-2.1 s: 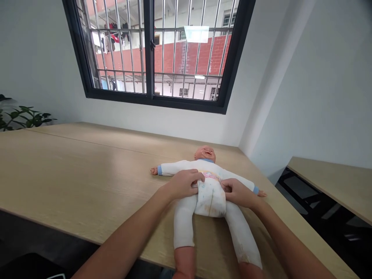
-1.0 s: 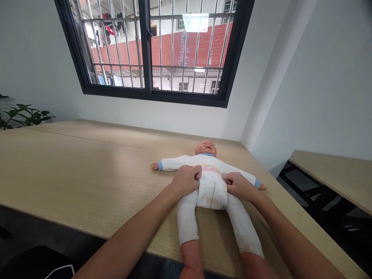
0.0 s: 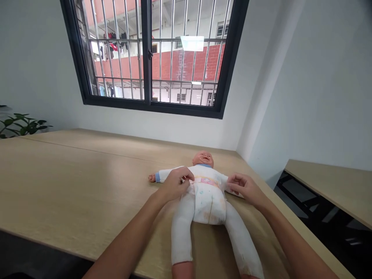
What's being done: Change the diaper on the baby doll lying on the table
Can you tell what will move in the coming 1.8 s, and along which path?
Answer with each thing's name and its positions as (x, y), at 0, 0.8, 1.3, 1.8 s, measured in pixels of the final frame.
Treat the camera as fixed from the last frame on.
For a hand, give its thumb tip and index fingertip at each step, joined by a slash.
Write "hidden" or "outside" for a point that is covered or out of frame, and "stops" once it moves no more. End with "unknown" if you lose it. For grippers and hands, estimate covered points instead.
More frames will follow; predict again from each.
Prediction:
left hand: (188, 182)/(195, 182) (204, 201)/(195, 199) (193, 179)/(184, 181) (194, 181)/(191, 186)
right hand: (227, 185)/(229, 187) (207, 196)/(215, 197) (221, 179)/(227, 190) (216, 185)/(225, 193)

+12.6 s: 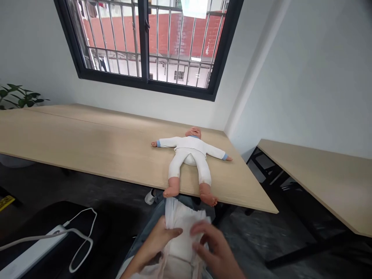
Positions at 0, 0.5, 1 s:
white printed diaper: (184, 240) (194, 255) (276, 259)
left hand: (185, 229)/(184, 221) (178, 219)/(177, 223) (199, 170)/(189, 171)
right hand: (195, 249)/(192, 242) (241, 239)/(234, 237) (299, 233)/(288, 215)

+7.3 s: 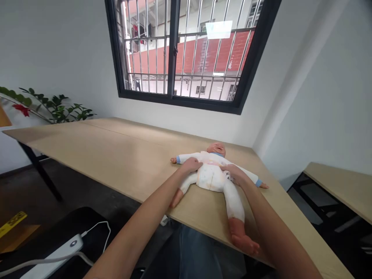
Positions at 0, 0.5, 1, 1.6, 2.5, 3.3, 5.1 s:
left hand: (200, 163)/(197, 167) (221, 168)/(215, 167) (226, 171)/(222, 166) (225, 176)/(227, 174) (230, 170)/(227, 170) (232, 159)/(228, 158) (211, 155)/(211, 155)

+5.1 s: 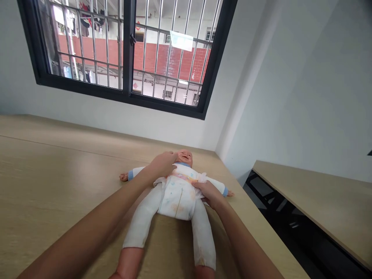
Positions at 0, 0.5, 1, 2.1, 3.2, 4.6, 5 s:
white printed diaper: (178, 196) (177, 199) (176, 201) (175, 206) (178, 206) (178, 203) (178, 200)
left hand: (178, 166)/(178, 166) (189, 186)/(186, 188) (193, 187)/(191, 188) (201, 197)/(202, 198) (196, 198)/(198, 188) (194, 192)/(201, 169) (155, 165)/(156, 165)
right hand: (191, 184)/(190, 184) (206, 186)/(207, 190) (207, 202)/(211, 200) (207, 198)/(203, 195) (201, 193)/(201, 192) (185, 180)/(184, 183) (185, 176)/(185, 176)

